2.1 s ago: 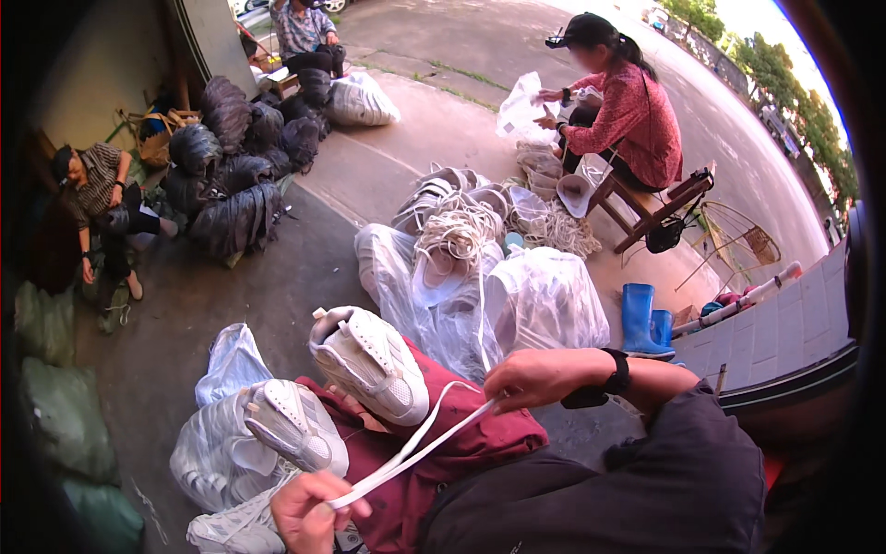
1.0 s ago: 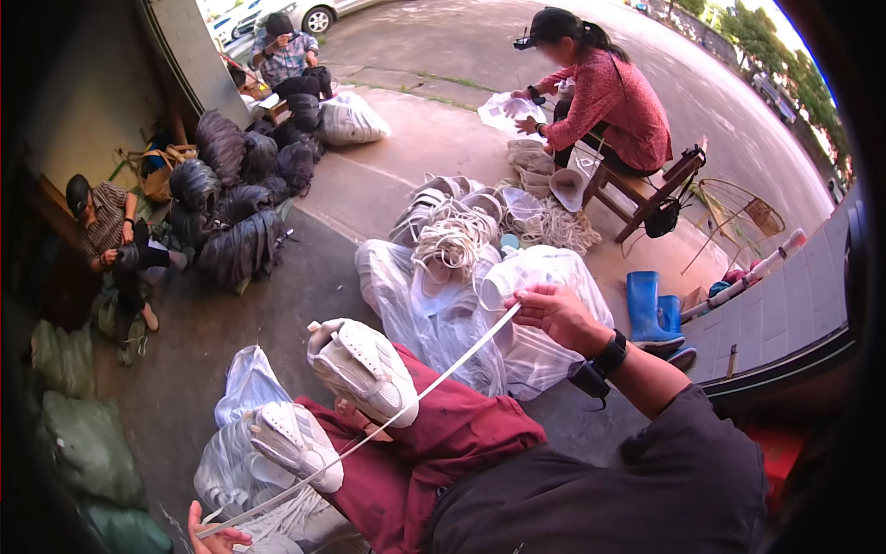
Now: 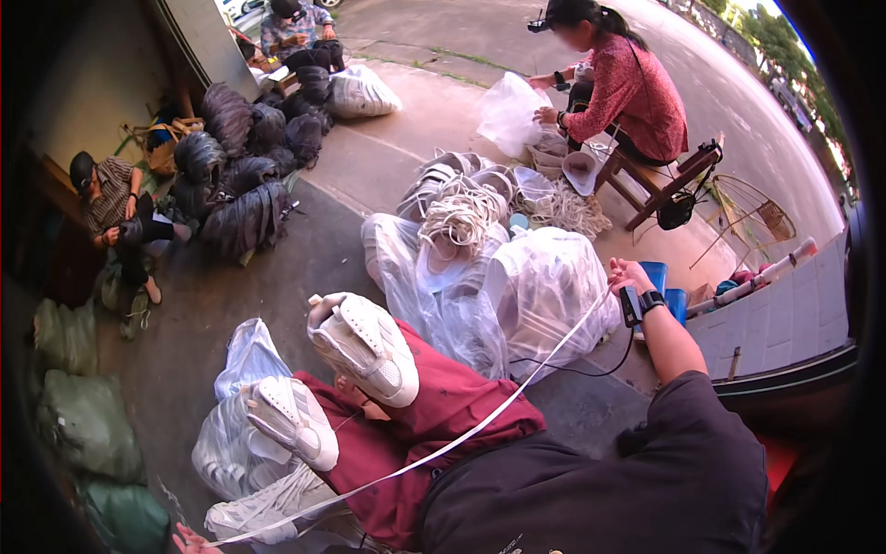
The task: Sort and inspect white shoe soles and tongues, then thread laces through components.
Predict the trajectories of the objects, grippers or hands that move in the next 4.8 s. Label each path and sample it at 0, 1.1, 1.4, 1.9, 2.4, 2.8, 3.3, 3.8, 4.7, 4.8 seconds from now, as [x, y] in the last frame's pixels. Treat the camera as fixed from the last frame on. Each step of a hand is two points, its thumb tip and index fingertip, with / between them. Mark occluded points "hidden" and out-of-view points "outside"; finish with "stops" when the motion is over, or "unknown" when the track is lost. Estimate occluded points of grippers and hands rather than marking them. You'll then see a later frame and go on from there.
white flat shoelace: [450, 446] [386, 466] [387, 468] [381, 471] [376, 471] [357, 479] [353, 482] [353, 485] [380, 485] [379, 497]
left hand: [183, 534]/[180, 524] [418, 500]/[391, 443] [408, 500]/[394, 452] [413, 509]/[392, 454] [410, 507]/[395, 460] [395, 466]/[406, 467] [391, 464]/[409, 467] [388, 466]/[402, 461] [357, 470]/[375, 468] [367, 479]/[384, 477]
right hand: [622, 257]/[616, 256] [430, 381]/[419, 398] [424, 384]/[416, 407] [414, 434]/[407, 452] [402, 432]/[398, 440] [390, 447]/[386, 451] [384, 443]/[383, 455] [383, 442]/[382, 453] [399, 515]/[416, 512] [391, 489]/[387, 483]

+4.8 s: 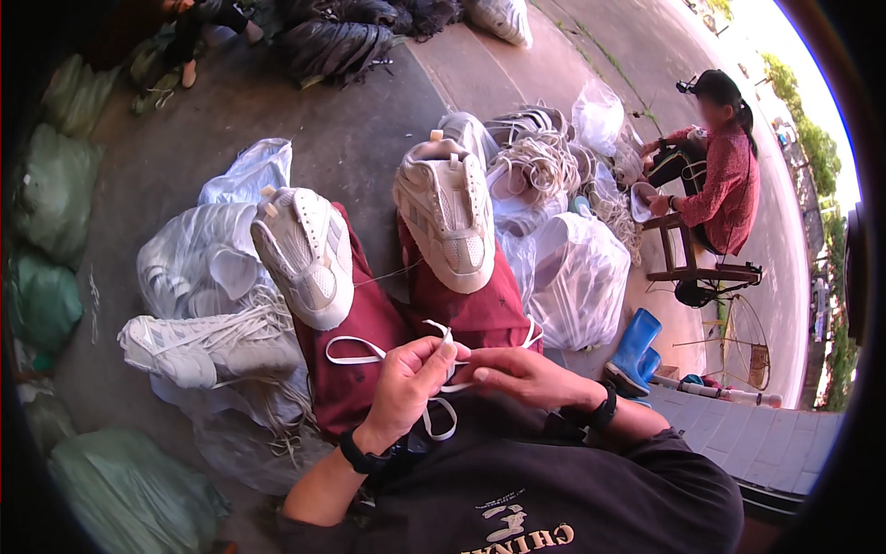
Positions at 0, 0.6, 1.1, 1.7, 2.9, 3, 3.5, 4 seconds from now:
white flat shoelace: [448, 377] [416, 370] [398, 389] [366, 403] [336, 402] [333, 398] [317, 388] [330, 386]
left hand: [454, 345]/[471, 351] [417, 373]/[425, 359] [392, 356]/[403, 353] [341, 359]/[353, 333] [264, 363]/[278, 348] [260, 359]/[272, 346] [234, 330]/[243, 311] [241, 321]/[251, 300]
right hand: [481, 370]/[456, 362] [458, 343]/[447, 362] [417, 369]/[408, 377] [397, 364]/[388, 378] [355, 424]/[360, 440] [352, 425]/[358, 441] [342, 405]/[348, 423] [360, 419]/[358, 416]

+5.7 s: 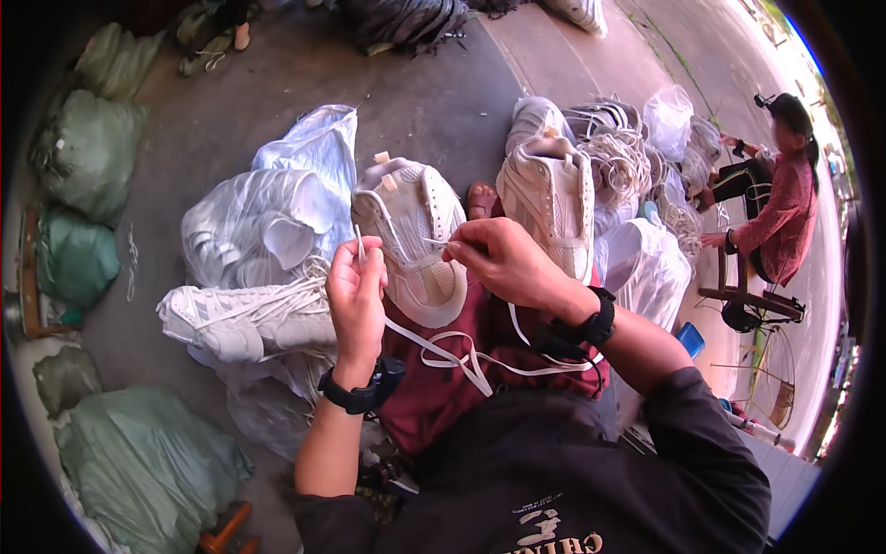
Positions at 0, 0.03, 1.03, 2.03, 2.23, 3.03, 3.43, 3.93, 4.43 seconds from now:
white flat shoelace: [473, 364] [472, 362] [454, 311] [449, 299] [451, 301] [459, 318] [467, 321] [477, 310] [495, 311]
white sneaker upper: [414, 241] [414, 241] [423, 224] stops
left hand: [377, 244]/[380, 240] [382, 243]/[383, 238] [415, 228]/[395, 220] [417, 218]/[398, 211] [417, 218]/[398, 211] [422, 249]/[416, 219] [408, 237]/[412, 210] [411, 227]/[410, 194] [411, 191]/[410, 167]
right hand: [456, 246]/[455, 253] [455, 244]/[455, 250] [443, 216]/[463, 222] [439, 210]/[457, 213] [436, 218]/[456, 218] [453, 206]/[456, 152] [448, 220]/[421, 143] [446, 215]/[423, 134] [450, 214]/[438, 127]

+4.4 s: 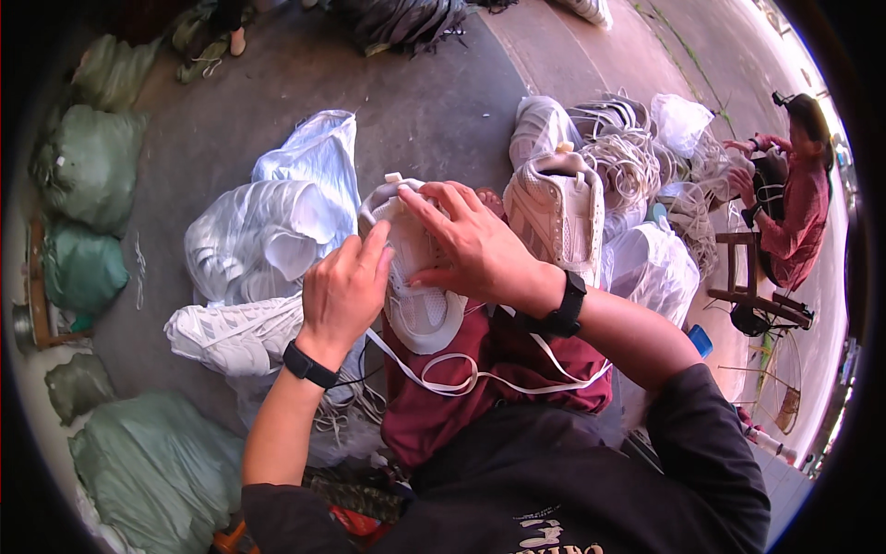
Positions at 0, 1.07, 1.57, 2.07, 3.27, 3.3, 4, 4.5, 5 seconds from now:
white flat shoelace: [473, 375] [486, 375] [484, 381] [481, 381] [492, 379] [492, 379] [492, 379] [488, 376] [485, 368]
left hand: [389, 252]/[387, 225] [418, 285]/[410, 274] [409, 298]/[417, 285] [413, 301]/[410, 292] [421, 292]/[417, 287] [420, 293]/[416, 287] [422, 294]/[420, 287] [426, 297]/[411, 292] [420, 286]/[407, 291]
right hand: [430, 274]/[411, 186] [447, 269]/[422, 184] [447, 275]/[420, 193] [446, 279]/[413, 196] [453, 272]/[430, 186] [454, 272]/[429, 187] unknown

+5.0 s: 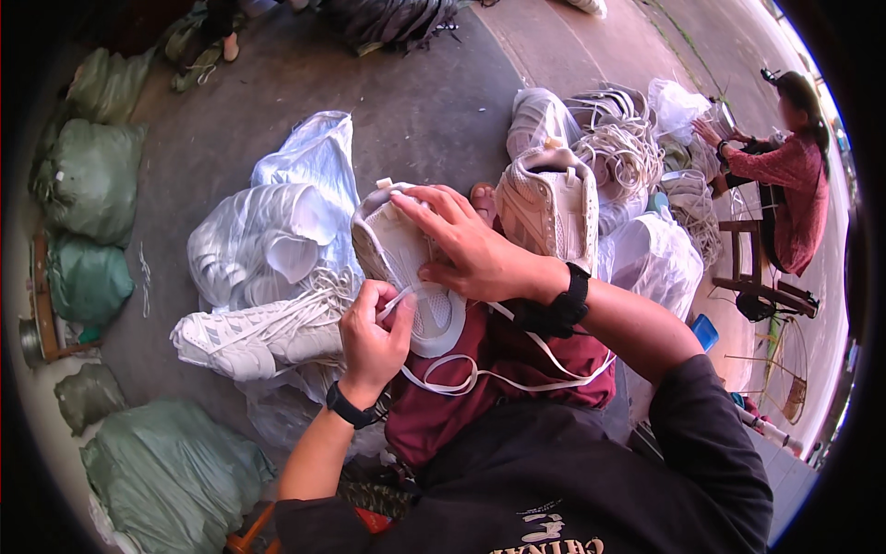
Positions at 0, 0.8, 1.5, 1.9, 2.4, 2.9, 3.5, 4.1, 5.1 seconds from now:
white flat shoelace: [475, 373] [476, 350] [501, 400] [530, 450] [546, 471] [505, 493] [505, 476] [542, 407] [527, 442]
white sneaker upper: [407, 265] [401, 272] [404, 326] [408, 338] [415, 313] stops
left hand: [408, 293]/[396, 299] [400, 277]/[393, 281] [421, 350]/[413, 352] [450, 401]/[438, 396] [479, 437]/[463, 429] [427, 462]/[418, 451] [420, 437]/[410, 425] [449, 379]/[421, 362] [431, 422]/[411, 405]
right hand: [436, 269]/[403, 191] [433, 256]/[399, 176] [455, 315]/[418, 250] [496, 375]/[482, 304] [625, 373]/[697, 280] [596, 434]/[686, 357] [590, 402]/[665, 319] [652, 342]/[695, 266] [622, 381]/[671, 297]

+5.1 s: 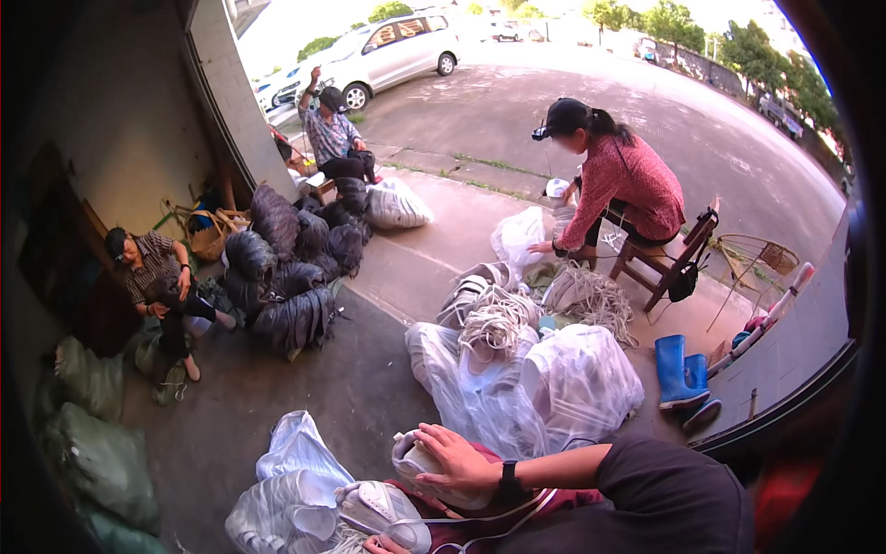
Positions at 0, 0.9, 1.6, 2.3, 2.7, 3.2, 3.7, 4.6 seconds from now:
white flat shoelace: [464, 533] [455, 531] [469, 503] [456, 495] [436, 537] outside outside outside
left hand: [387, 537]/[379, 536] [379, 541]/[372, 539] [392, 516]/[382, 516] [401, 499]/[395, 499] [378, 512]/[376, 512] [360, 542]/[358, 543] outside outside
right hand: [425, 474]/[421, 431] outside [504, 551]/outside [486, 527]/[486, 531] [416, 500]/[410, 484] [377, 536]/[381, 530] [364, 539]/[369, 535] [366, 538]/[375, 535]

